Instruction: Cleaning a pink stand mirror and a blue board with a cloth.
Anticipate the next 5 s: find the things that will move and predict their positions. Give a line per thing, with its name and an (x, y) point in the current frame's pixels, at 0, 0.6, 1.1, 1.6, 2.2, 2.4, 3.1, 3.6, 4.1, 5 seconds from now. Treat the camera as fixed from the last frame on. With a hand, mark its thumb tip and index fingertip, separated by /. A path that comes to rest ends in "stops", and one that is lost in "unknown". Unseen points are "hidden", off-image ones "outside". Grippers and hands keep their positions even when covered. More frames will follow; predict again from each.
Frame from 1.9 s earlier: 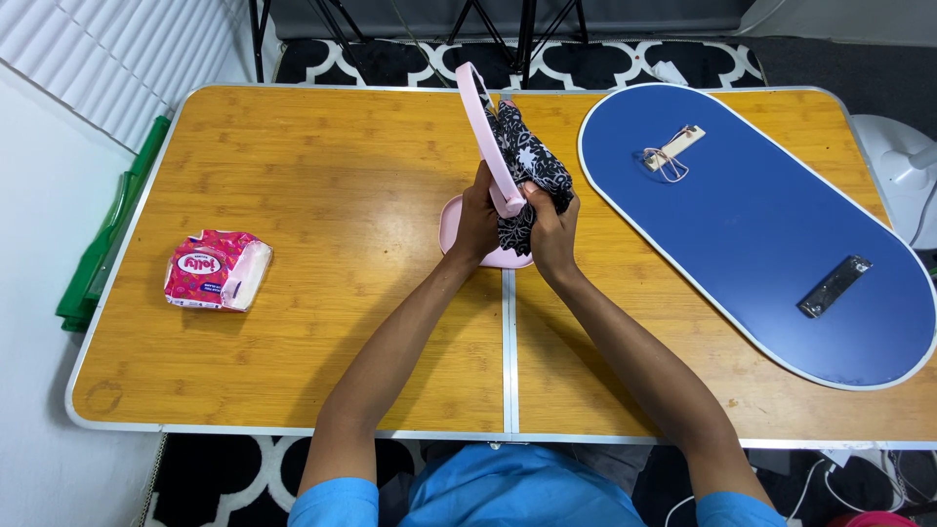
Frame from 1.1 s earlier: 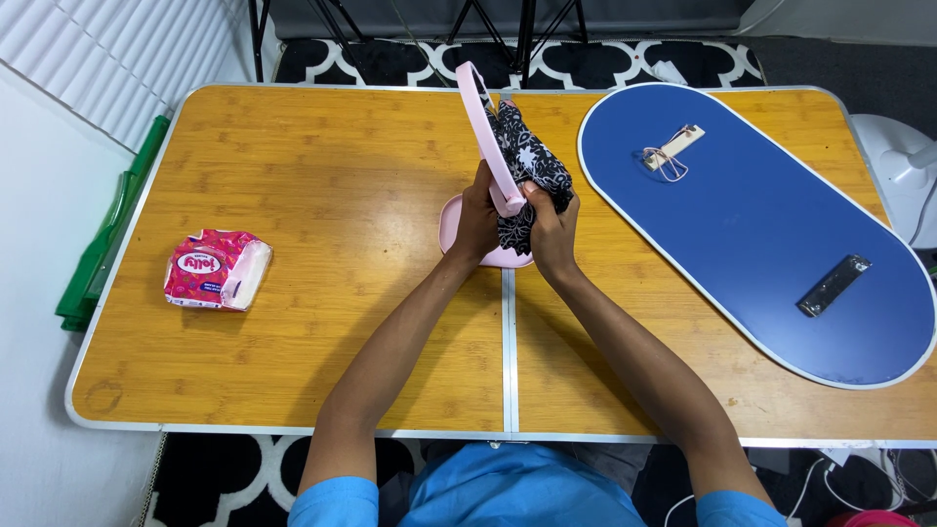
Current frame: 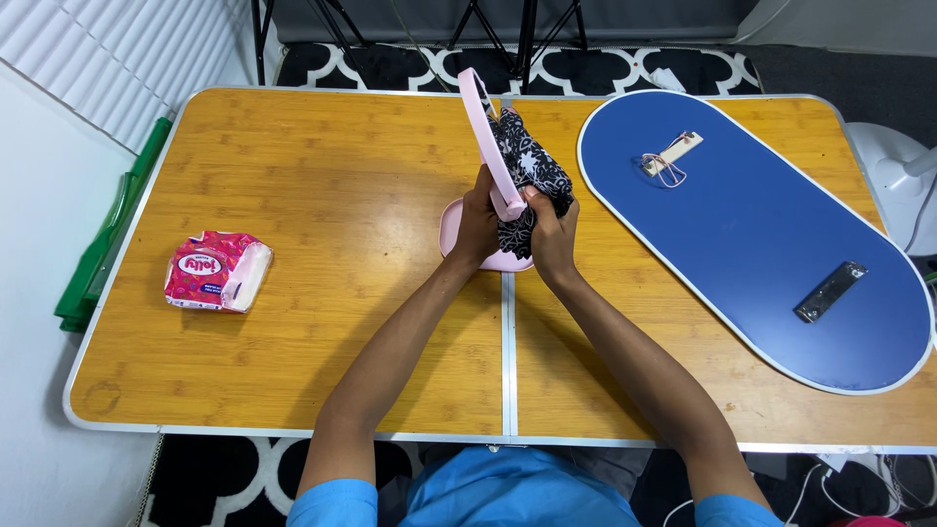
pink stand mirror: (493, 164) (491, 167) (493, 163) (500, 166) (499, 175) (510, 176) (502, 165) (488, 174) (494, 183) (481, 182)
black floral cloth: (530, 170) (529, 171) (530, 168) (532, 160) (532, 166) (543, 155) (537, 134) (518, 116) (525, 129) (506, 126)
left hand: (529, 195)/(508, 156) (527, 195)/(508, 155) (528, 194)/(509, 153) (532, 200)/(514, 170) (525, 224)/(525, 174) (540, 214)/(531, 178) (534, 203)/(525, 169) (529, 209)/(529, 198) (522, 201)/(527, 181) (518, 208)/(520, 185)
right hand: (529, 189)/(515, 192) (530, 189)/(518, 189) (530, 188)/(518, 192) (533, 185)/(522, 179) (528, 196)/(527, 157) (540, 181)/(533, 174) (535, 164)/(527, 156) (517, 155)/(509, 102) (531, 170)/(516, 129) (507, 163)/(499, 115)

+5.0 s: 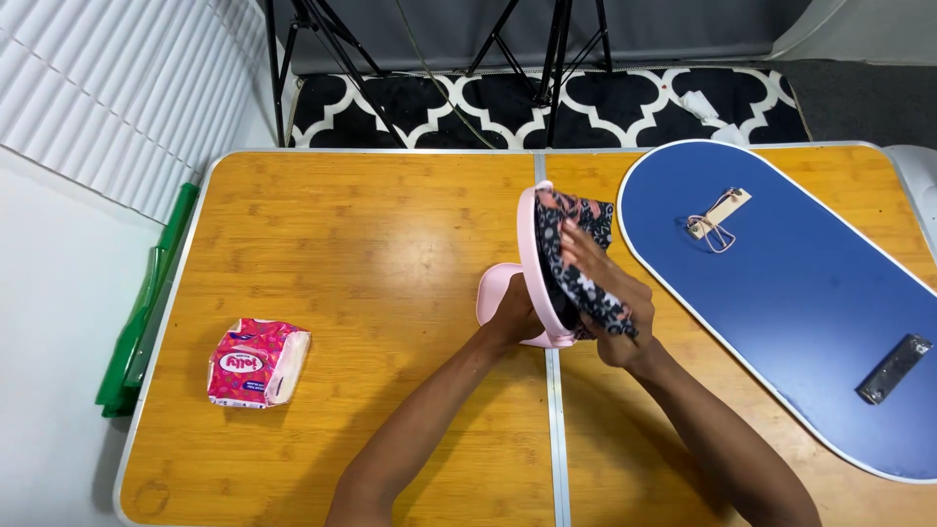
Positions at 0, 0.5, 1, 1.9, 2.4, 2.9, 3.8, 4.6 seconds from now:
pink stand mirror: (531, 274) (554, 264) (547, 263) (546, 248) (558, 252) (548, 256) stops
black floral cloth: (577, 263) (589, 227) (608, 292) (588, 294) (661, 228) (595, 273) (601, 273) (599, 257)
left hand: (572, 300)/(572, 276) (565, 283)/(572, 255) (565, 289)/(563, 246) (579, 293)/(571, 280) (576, 291)/(564, 237) (570, 286)/(575, 241) (566, 290)/(559, 246) (558, 293)/(549, 250)
right hand: (579, 300)/(569, 254) (591, 254)/(582, 205) (611, 295)/(588, 260) (577, 298)/(567, 293) (676, 250)/(676, 222) (586, 306)/(592, 268) (591, 299)/(602, 264) (592, 285)/(596, 245)

